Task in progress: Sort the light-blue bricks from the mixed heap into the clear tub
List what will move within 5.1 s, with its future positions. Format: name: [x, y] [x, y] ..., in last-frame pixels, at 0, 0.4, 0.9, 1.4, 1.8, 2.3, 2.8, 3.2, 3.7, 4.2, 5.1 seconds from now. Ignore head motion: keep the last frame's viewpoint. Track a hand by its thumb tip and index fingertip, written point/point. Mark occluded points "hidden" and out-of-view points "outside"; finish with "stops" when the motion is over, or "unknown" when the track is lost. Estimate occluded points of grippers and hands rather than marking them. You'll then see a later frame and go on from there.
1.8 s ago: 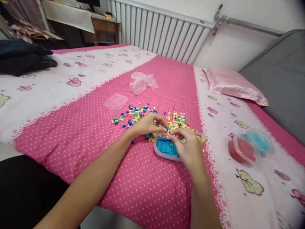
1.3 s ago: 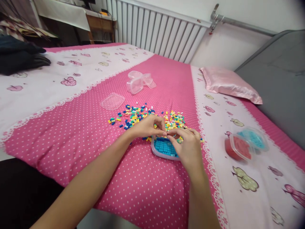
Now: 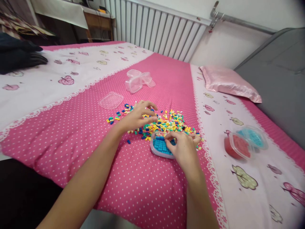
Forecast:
small dark-blue brick: hidden hidden hidden [165, 136] [172, 139] stops
left hand: [158, 120]/[157, 121] [145, 115]/[140, 119] [141, 130]/[138, 131] [166, 137]/[163, 135] [148, 119]/[147, 118] [145, 127]/[141, 127] [142, 126]/[139, 127] [142, 126]/[138, 127] [142, 126]/[138, 127] [142, 126]/[138, 128] [143, 135]/[142, 133]
right hand: [167, 138]/[164, 140] [165, 135]/[166, 140] [175, 130]/[173, 130] [166, 135]/[164, 134] [173, 140]/[171, 140] [171, 141]/[170, 140] [171, 142]/[169, 140] [170, 142]/[170, 141] [173, 138]/[170, 139] stops

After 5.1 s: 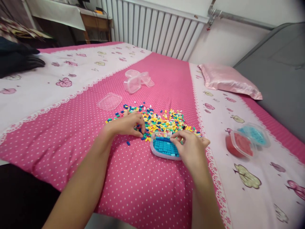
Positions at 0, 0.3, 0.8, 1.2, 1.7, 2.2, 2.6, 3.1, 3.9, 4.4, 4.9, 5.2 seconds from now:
small dark-blue brick: [143, 135] [145, 141] [165, 124] [174, 132] [173, 142] [173, 141] [173, 140] hidden hidden hidden hidden hidden
small dark-blue brick: hidden hidden hidden hidden hidden hidden hidden hidden [148, 126] [162, 125] [159, 139] [159, 140]
left hand: [143, 136]/[142, 134] [145, 145]/[145, 141] [163, 123]/[157, 125] [167, 128]/[163, 129] [161, 119]/[157, 121] [163, 126]/[159, 127] [153, 113]/[150, 115] [145, 134]/[148, 132] [146, 126]/[148, 127] [163, 125]/[158, 129] [159, 124]/[154, 126] [156, 123]/[153, 124]
right hand: [173, 136]/[171, 140] [177, 130]/[176, 131] [171, 130]/[170, 126] [177, 134]/[175, 133] [176, 143]/[174, 141] [177, 142]/[174, 139] [175, 137]/[173, 138] [178, 128]/[177, 128] [179, 128]/[178, 130] [167, 131]/[166, 128] [161, 139]/[160, 138] [159, 142]/[159, 142]

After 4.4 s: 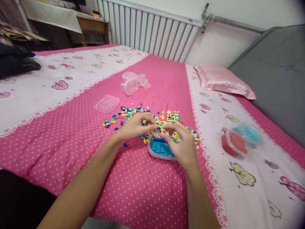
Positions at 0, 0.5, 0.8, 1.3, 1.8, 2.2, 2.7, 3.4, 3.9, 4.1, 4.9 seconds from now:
small dark-blue brick: [158, 127] [156, 140] [156, 141] [156, 142] [156, 142] hidden hidden hidden hidden hidden hidden
small dark-blue brick: hidden hidden hidden hidden hidden hidden [157, 131] [157, 133] [158, 141] [158, 141] [160, 139]
left hand: [159, 126]/[155, 130] [156, 125]/[151, 128] [153, 124]/[151, 126] [152, 124]/[150, 126] [146, 135]/[147, 136] [146, 136]/[145, 137] [156, 129]/[155, 130] [158, 120]/[153, 123] [159, 121]/[153, 125] [158, 122]/[154, 126] [156, 147]/[155, 145]
right hand: [163, 132]/[163, 129] [158, 140]/[157, 140] [157, 143]/[156, 143] [157, 144]/[156, 143] [158, 142]/[156, 144] [167, 133]/[166, 135] [158, 129]/[157, 130] [158, 135]/[159, 133] [159, 141]/[159, 141] [159, 141]/[159, 141] [160, 138]/[160, 139]

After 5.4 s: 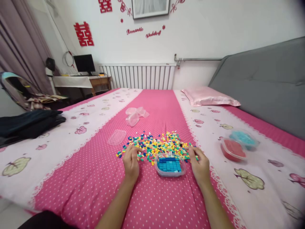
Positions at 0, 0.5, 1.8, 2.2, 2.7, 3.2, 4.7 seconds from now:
clear tub of blue bricks: [170, 165] [170, 165] [167, 164] [163, 173] [164, 177] stops
left hand: [133, 149]/[142, 152] [135, 149]/[139, 147] [149, 152]/[150, 150] [148, 152]/[149, 151] [153, 157]/[153, 156] [159, 164]/[159, 162] [158, 163]/[159, 162]
right hand: [189, 148]/[185, 149] [179, 157]/[179, 150] [173, 164]/[174, 153] [164, 193]/[169, 158] [156, 159]/[156, 154] [159, 162]/[161, 161] [164, 166]/[165, 168]

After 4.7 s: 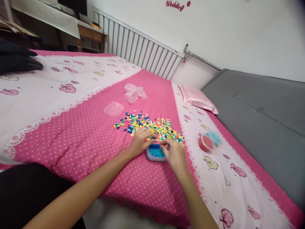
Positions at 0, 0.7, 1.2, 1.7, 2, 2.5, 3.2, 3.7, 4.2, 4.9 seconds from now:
left hand: [158, 140]/[157, 139] [155, 139]/[156, 138] [160, 148]/[158, 149] [159, 146]/[157, 149] [159, 146]/[156, 149] [158, 145]/[157, 148] [150, 134]/[153, 141] [148, 131]/[150, 137] [140, 127]/[142, 132] [154, 147]/[157, 142]
right hand: [160, 143]/[160, 145] [161, 140]/[160, 138] [161, 143]/[162, 143] [158, 146]/[160, 143] [158, 147]/[160, 144] [157, 146]/[159, 143] [189, 146]/[191, 142] [181, 138]/[183, 134] stops

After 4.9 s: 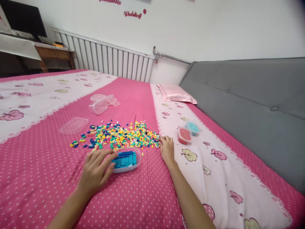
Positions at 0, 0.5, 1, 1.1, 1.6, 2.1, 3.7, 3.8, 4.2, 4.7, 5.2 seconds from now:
left hand: [112, 162]/[117, 156] [123, 175]/[127, 162] [124, 176]/[126, 165] [124, 176]/[126, 165] [124, 176]/[127, 166] [124, 175]/[127, 166] [122, 173]/[125, 164] [121, 174]/[125, 164] stops
right hand: [157, 141]/[158, 137] [152, 139]/[155, 134] [136, 156]/[131, 156] [135, 156]/[131, 156] [133, 158]/[130, 158] [132, 158]/[131, 161] unknown

